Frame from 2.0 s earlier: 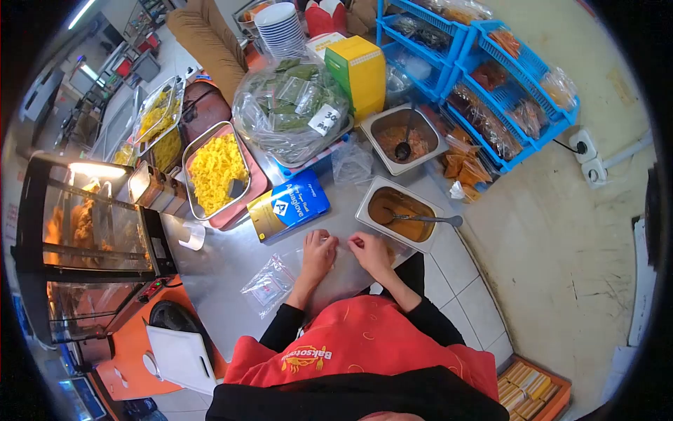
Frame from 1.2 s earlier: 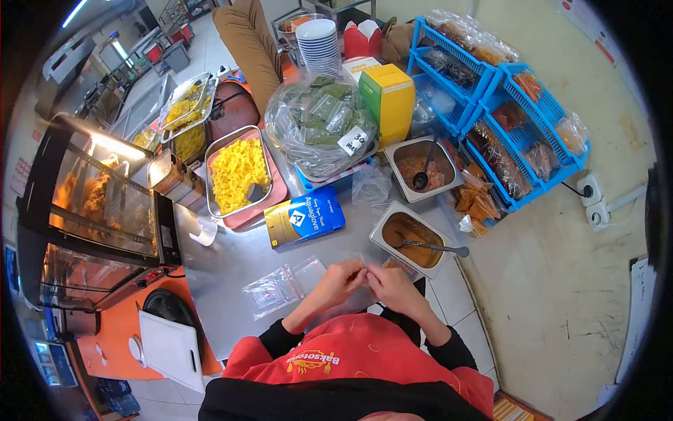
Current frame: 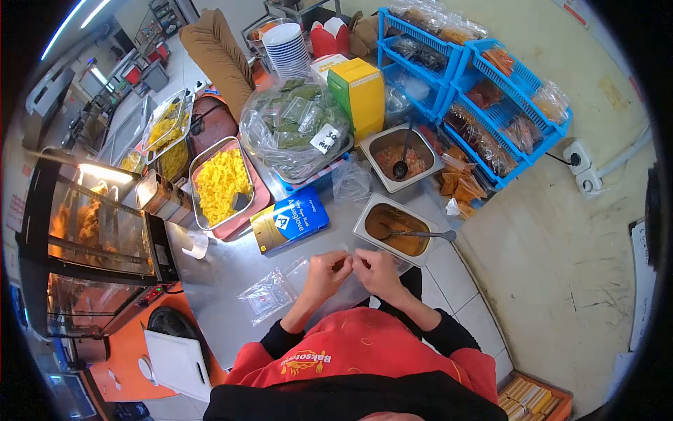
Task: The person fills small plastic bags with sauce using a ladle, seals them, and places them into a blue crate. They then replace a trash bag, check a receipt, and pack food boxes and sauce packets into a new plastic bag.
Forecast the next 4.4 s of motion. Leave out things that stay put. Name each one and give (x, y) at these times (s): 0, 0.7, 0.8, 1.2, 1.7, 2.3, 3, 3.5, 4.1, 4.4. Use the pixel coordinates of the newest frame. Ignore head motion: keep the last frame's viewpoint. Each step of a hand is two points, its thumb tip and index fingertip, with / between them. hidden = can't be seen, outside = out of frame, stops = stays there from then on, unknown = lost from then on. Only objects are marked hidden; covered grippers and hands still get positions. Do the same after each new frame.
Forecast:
dark long-handled sauce ladle: (412, 234) (412, 234) (412, 234) (412, 234) (409, 232) (408, 236) (442, 213) (439, 211) (438, 221) (437, 230)
small clear zip bag: (350, 264) (350, 281) (343, 292) (360, 305) (352, 267) (329, 261) (373, 219) (384, 220) stops
left hand: (350, 259)/(347, 261) (342, 273)/(340, 274) (343, 274)/(341, 279) (372, 320)/(379, 299) (348, 269)/(358, 268) (338, 272)/(336, 258) (382, 226)/(365, 200) (399, 223)/(380, 196) stops
right hand: (354, 259)/(358, 266) (356, 267)/(354, 267) (355, 284)/(354, 281) (363, 316)/(356, 306) (445, 231)/(435, 229) (457, 237)/(441, 237) (501, 231)/(485, 227) (509, 235)/(488, 228) (510, 253)/(487, 242) (498, 273)/(475, 257)

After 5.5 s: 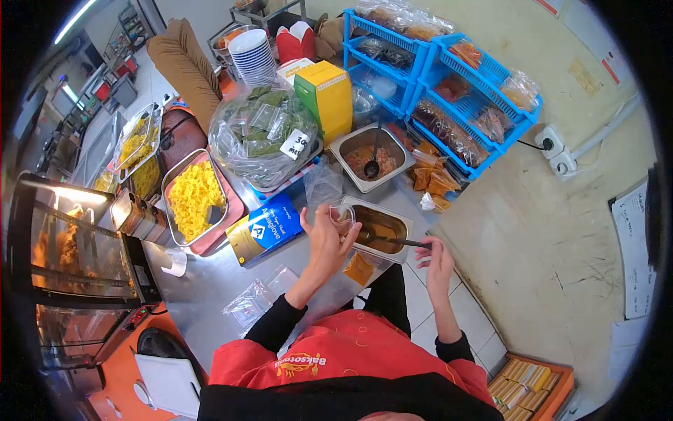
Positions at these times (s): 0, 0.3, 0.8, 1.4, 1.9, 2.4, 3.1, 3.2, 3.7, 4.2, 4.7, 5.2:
small clear zip bag: (343, 221) (366, 236) (362, 268) (357, 297) (356, 273) (359, 264) stops
small clear zip bag: hidden hidden hidden hidden hidden (287, 283) (286, 280) (286, 276) (293, 283) (310, 275) (321, 275) (328, 271)
left hand: (357, 226)/(335, 208) (379, 239)/(360, 222) (348, 262)/(346, 265) (343, 293)/(346, 291) (331, 267)/(330, 263) (282, 282)/(277, 276) (275, 273)/(273, 272) (275, 271)/(273, 268) (289, 273)/(285, 276) (309, 274)/(308, 274) (319, 279)/(320, 277) (312, 275)/(309, 271)
right hand: (431, 243)/(426, 240) (383, 239)/(392, 228) (373, 258)/(373, 252) (371, 297)/(373, 295) (369, 266)/(374, 266) (357, 276)/(358, 275) (308, 277)/(307, 273) (303, 273)/(300, 267) (302, 278)/(303, 278) (313, 279)/(315, 273) (322, 274)/(323, 280) (330, 265)/(340, 272)

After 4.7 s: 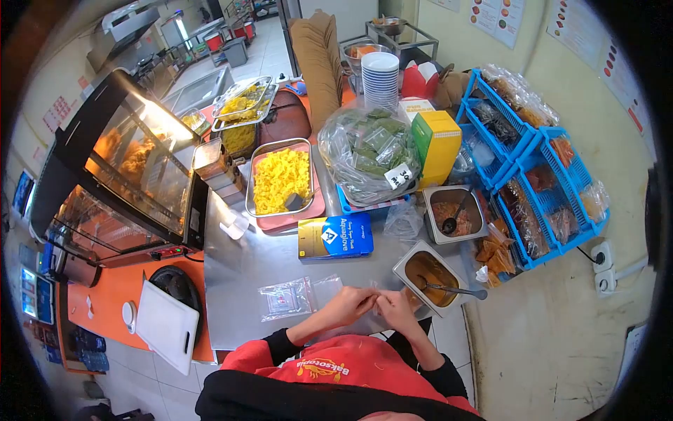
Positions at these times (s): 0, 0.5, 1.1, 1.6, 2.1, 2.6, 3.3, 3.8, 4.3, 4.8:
dark long-handled sauce ladle: (449, 289) (449, 289) (449, 289) (449, 289) (447, 294) (437, 289) (478, 275) (476, 276) (475, 282) (468, 295)
small clear zip bag: (375, 298) (381, 297) (384, 328) (385, 311) (381, 289) (369, 288) (427, 262) (433, 267) stops
left hand: (374, 300)/(374, 300) (371, 294)/(370, 290) (397, 316)/(387, 321) (378, 324)/(387, 316) (372, 288)/(379, 288) (368, 300)/(371, 289) (432, 271)/(425, 244) (442, 274)/(432, 246) (439, 269)/(433, 248) (439, 269)/(431, 247)
right hand: (377, 298)/(374, 303) (385, 293)/(390, 303) (381, 347)/(370, 337) (423, 334)/(421, 325) (465, 302)/(457, 298) (476, 302)/(462, 298) (522, 305)/(510, 297) (524, 308)/(508, 296) (521, 318)/(505, 305) (500, 341)/(488, 319)

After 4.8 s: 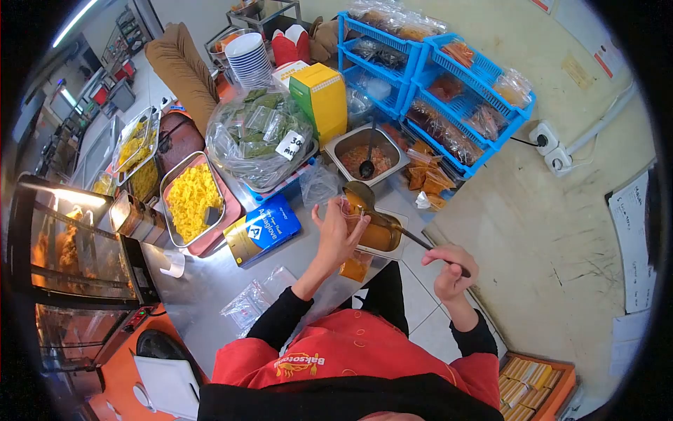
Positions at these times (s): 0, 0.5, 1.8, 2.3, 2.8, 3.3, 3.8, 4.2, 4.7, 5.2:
dark long-handled sauce ladle: (405, 232) (403, 211) (387, 230) stops
small clear zip bag: (352, 217) (350, 217) (355, 265) (346, 298) (349, 272) stops
small clear zip bag: hidden hidden hidden hidden (284, 281) (284, 279) (298, 272) (309, 265) (318, 267) (323, 267)
left hand: (365, 218)/(347, 200) (364, 218)/(344, 203) (343, 258)/(344, 258) (335, 290)/(337, 292) (281, 284)/(273, 278) (275, 275)/(275, 271) (302, 272)/(297, 274) (307, 268)/(305, 269) (313, 273)/(314, 274) (317, 273)/(315, 273)
right hand: (457, 268)/(434, 250) (464, 228)/(443, 221) (368, 260)/(367, 256) (362, 294)/(363, 292) (361, 276)/(366, 276) (298, 277)/(293, 271) (303, 274)/(302, 272) (312, 271)/(315, 266) (317, 273)/(323, 272) (322, 266)/(324, 278)

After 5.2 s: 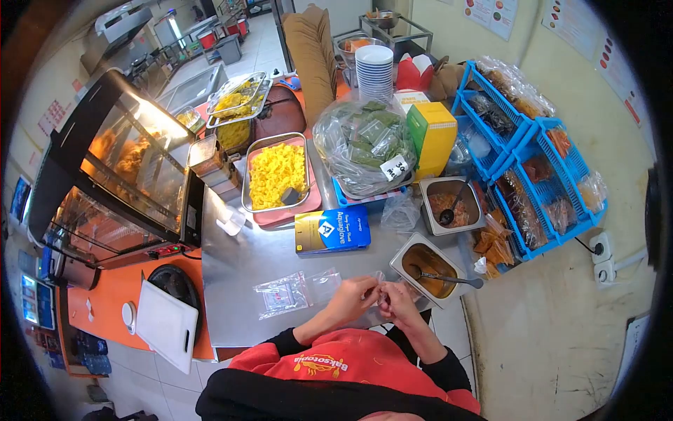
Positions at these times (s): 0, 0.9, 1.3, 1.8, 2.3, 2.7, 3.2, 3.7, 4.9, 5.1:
dark long-handled sauce ladle: (446, 279) (446, 279) (446, 279) (446, 279) (446, 279) (443, 283) (436, 281) (450, 280) (467, 266) (467, 268)
small clear zip bag: (380, 287) (384, 289) (389, 293) (378, 309) (377, 306) (374, 291) (359, 284) (380, 271) (420, 252) (420, 252)
left hand: (376, 290)/(374, 290) (375, 294)/(374, 292) (377, 297)/(384, 292) (389, 295)/(391, 304) (379, 318)/(384, 312) (376, 288)/(383, 287) (363, 288)/(368, 280) (389, 283)/(387, 261) (435, 263)/(423, 235) (435, 262)/(422, 233)
right hand: (381, 287)/(378, 297) (384, 291)/(388, 296) (391, 291)/(388, 295) (382, 329)/(378, 326) (434, 314)/(437, 301) (469, 288)/(460, 288) (474, 289)/(458, 286) (492, 299)/(479, 294) (518, 305)/(502, 294) (518, 307)/(501, 296)

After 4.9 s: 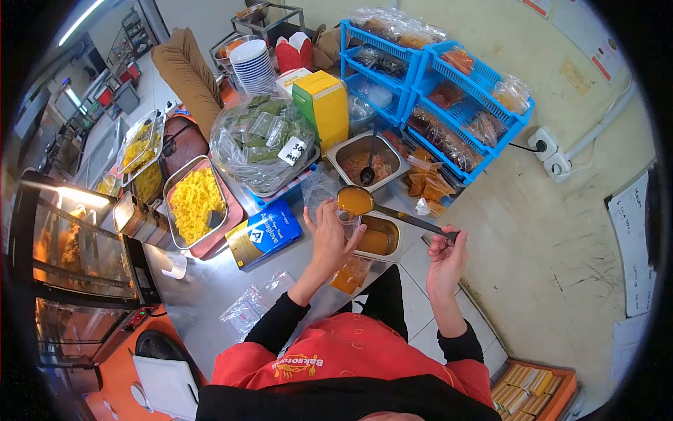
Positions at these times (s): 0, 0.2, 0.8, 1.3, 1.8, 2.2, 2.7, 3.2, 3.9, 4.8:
dark long-handled sauce ladle: (396, 216) (396, 218) (398, 219) (399, 228) (394, 234) (399, 221) (391, 238) (389, 237) stops
small clear zip bag: (346, 221) (346, 221) (346, 220) (346, 220) (345, 220) (339, 221) (343, 240) (263, 305) (326, 278) (345, 273)
left hand: (363, 226)/(339, 204) (362, 225)/(338, 203) (363, 224)/(341, 207) (362, 224)/(340, 206) (362, 223)/(339, 208) (354, 224)/(330, 209) (357, 247)/(336, 234) (248, 308)/(249, 306) (327, 295)/(326, 290) (280, 291)/(275, 284)
right hand: (468, 233)/(446, 229) (468, 236)/(445, 232) (469, 242)/(444, 236) (466, 261)/(439, 247) (453, 272)/(429, 255) (459, 246)/(439, 240) (383, 251)/(399, 236) (273, 279)/(274, 281) (332, 287)/(334, 283) (351, 290)/(353, 286)

